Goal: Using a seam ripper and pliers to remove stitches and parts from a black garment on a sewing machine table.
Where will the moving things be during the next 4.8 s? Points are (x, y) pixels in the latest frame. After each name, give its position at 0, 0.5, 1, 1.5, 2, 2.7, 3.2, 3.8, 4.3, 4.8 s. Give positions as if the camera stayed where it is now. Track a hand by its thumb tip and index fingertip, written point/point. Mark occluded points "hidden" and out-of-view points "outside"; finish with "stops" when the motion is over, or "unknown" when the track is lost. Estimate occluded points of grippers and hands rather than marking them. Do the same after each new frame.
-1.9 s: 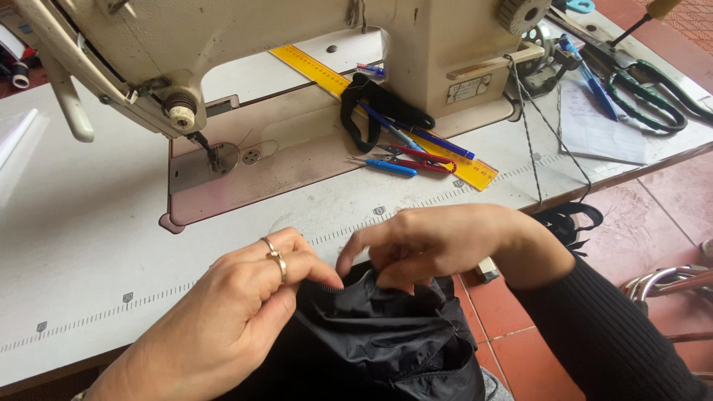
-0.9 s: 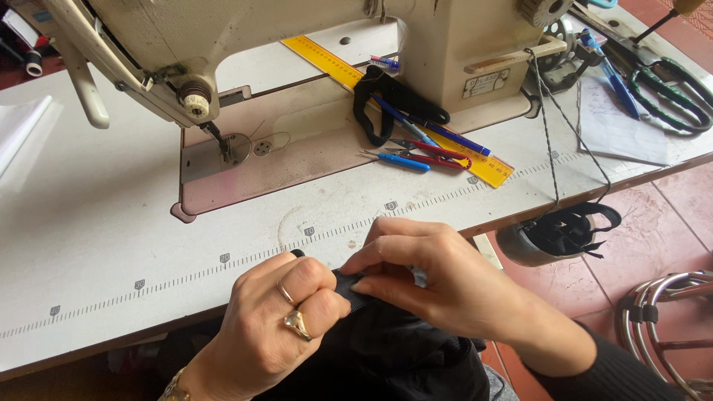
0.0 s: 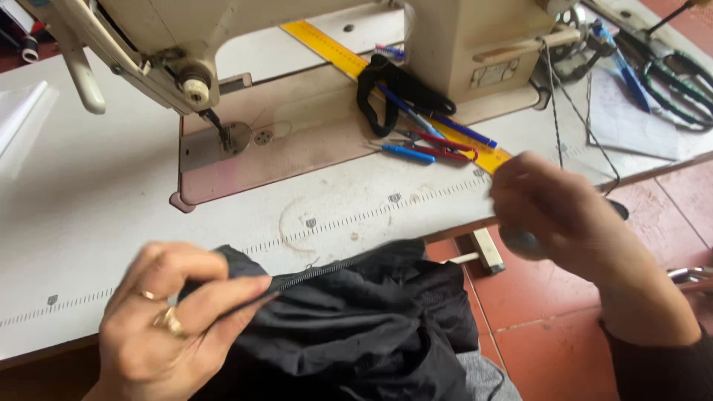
black zippered garment: (351, 325) (348, 334) (356, 319) (347, 338) (343, 348) (344, 341) (334, 331) (332, 323) (364, 334) (364, 347)
left hand: (265, 299)/(261, 284) (254, 312)/(314, 273) (327, 249)/(267, 277) (330, 258)/(277, 293) (331, 256)/(279, 292) (320, 261)/(326, 280) (257, 273)/(270, 263) (271, 275)/(279, 252) (316, 265)/(313, 288) (317, 267)/(317, 305)
right hand: (494, 200)/(498, 215) (423, 269)/(421, 275) (406, 236)/(400, 230) (361, 266)/(373, 269) (346, 292)/(340, 272) (367, 266)/(376, 272) (438, 252)/(439, 257) (429, 232)/(432, 241) (440, 247)/(430, 252) (348, 270)/(353, 271)

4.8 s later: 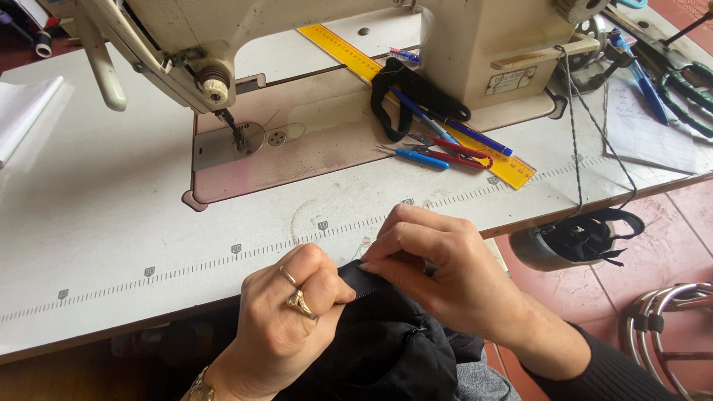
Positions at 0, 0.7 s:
black zippered garment: (381, 340) (325, 325)
left hand: (335, 260)/(335, 297) (268, 255)/(251, 261)
right hand: (366, 263)/(371, 265) (537, 193)/(534, 203)

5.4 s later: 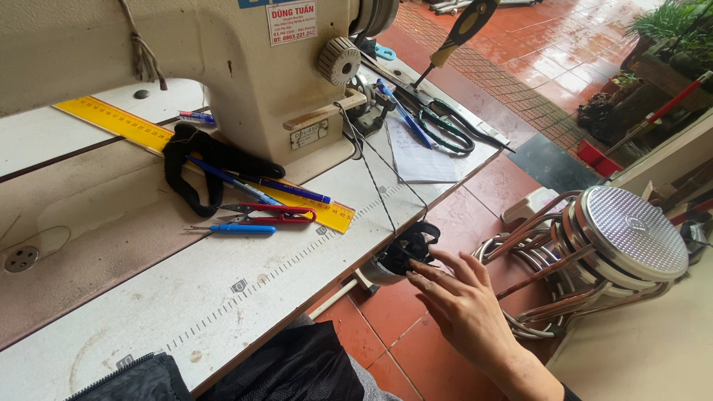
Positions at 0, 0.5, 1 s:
right hand: (418, 294)/(406, 276) (462, 223)/(447, 250) (478, 187)/(456, 200)

